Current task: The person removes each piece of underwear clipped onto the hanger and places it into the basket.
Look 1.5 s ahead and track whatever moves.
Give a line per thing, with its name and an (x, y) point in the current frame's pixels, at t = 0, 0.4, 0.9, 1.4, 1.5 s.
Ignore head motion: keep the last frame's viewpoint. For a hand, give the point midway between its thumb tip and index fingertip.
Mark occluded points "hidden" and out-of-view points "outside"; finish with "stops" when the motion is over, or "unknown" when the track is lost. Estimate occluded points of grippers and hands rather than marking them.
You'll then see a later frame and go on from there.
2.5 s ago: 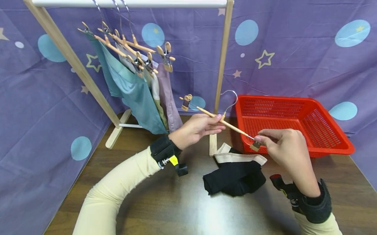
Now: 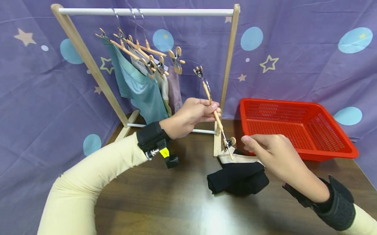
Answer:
wooden clip hanger: (213, 106) (213, 88) (217, 67) (221, 53) (220, 50)
left hand: (215, 106) (216, 89) (220, 67) (223, 52) (223, 49)
right hand: (237, 142) (243, 155) (243, 159) (245, 164) (245, 164)

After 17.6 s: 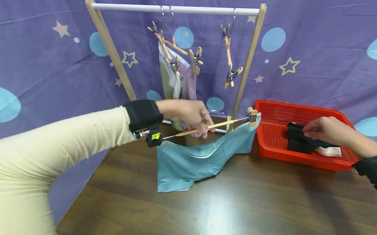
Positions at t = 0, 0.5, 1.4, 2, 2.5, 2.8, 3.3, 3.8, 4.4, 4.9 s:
wooden clip hanger: (205, 129) (205, 121) (211, 114) (214, 117) (214, 120) stops
teal underwear: (201, 162) (206, 155) (212, 150) (217, 152) (217, 155) stops
left hand: (206, 132) (204, 125) (209, 116) (213, 118) (213, 121) stops
right hand: (300, 135) (281, 128) (261, 117) (255, 118) (253, 123) stops

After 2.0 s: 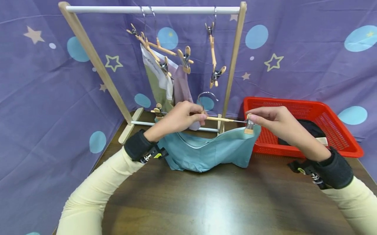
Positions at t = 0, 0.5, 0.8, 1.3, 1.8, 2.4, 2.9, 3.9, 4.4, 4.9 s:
wooden clip hanger: (203, 117) (203, 120) (203, 121) (204, 122) (203, 123) (203, 122) (203, 123) (203, 123) (205, 126) (206, 131)
teal underwear: (207, 153) (208, 155) (208, 156) (208, 156) (207, 157) (207, 156) (207, 157) (202, 160) stops
left hand: (202, 119) (202, 121) (201, 123) (201, 123) (201, 124) (202, 123) (201, 124) (202, 124) (203, 128) (203, 134)

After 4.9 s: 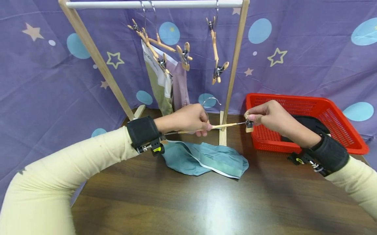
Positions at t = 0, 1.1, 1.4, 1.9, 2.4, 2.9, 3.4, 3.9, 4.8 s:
wooden clip hanger: (208, 128) (215, 137) (218, 140) (222, 141) (222, 139) (218, 138) (216, 128) (213, 119) (217, 114)
teal underwear: (204, 159) (205, 164) (202, 166) (198, 173) (200, 176) (201, 177) (204, 177) (209, 174) (214, 171)
left hand: (205, 131) (213, 137) (216, 141) (221, 143) (221, 142) (217, 139) (215, 129) (213, 118) (217, 114)
right hand: (242, 118) (240, 114) (238, 113) (235, 107) (240, 110) (238, 128) (235, 142) (232, 152) (238, 150)

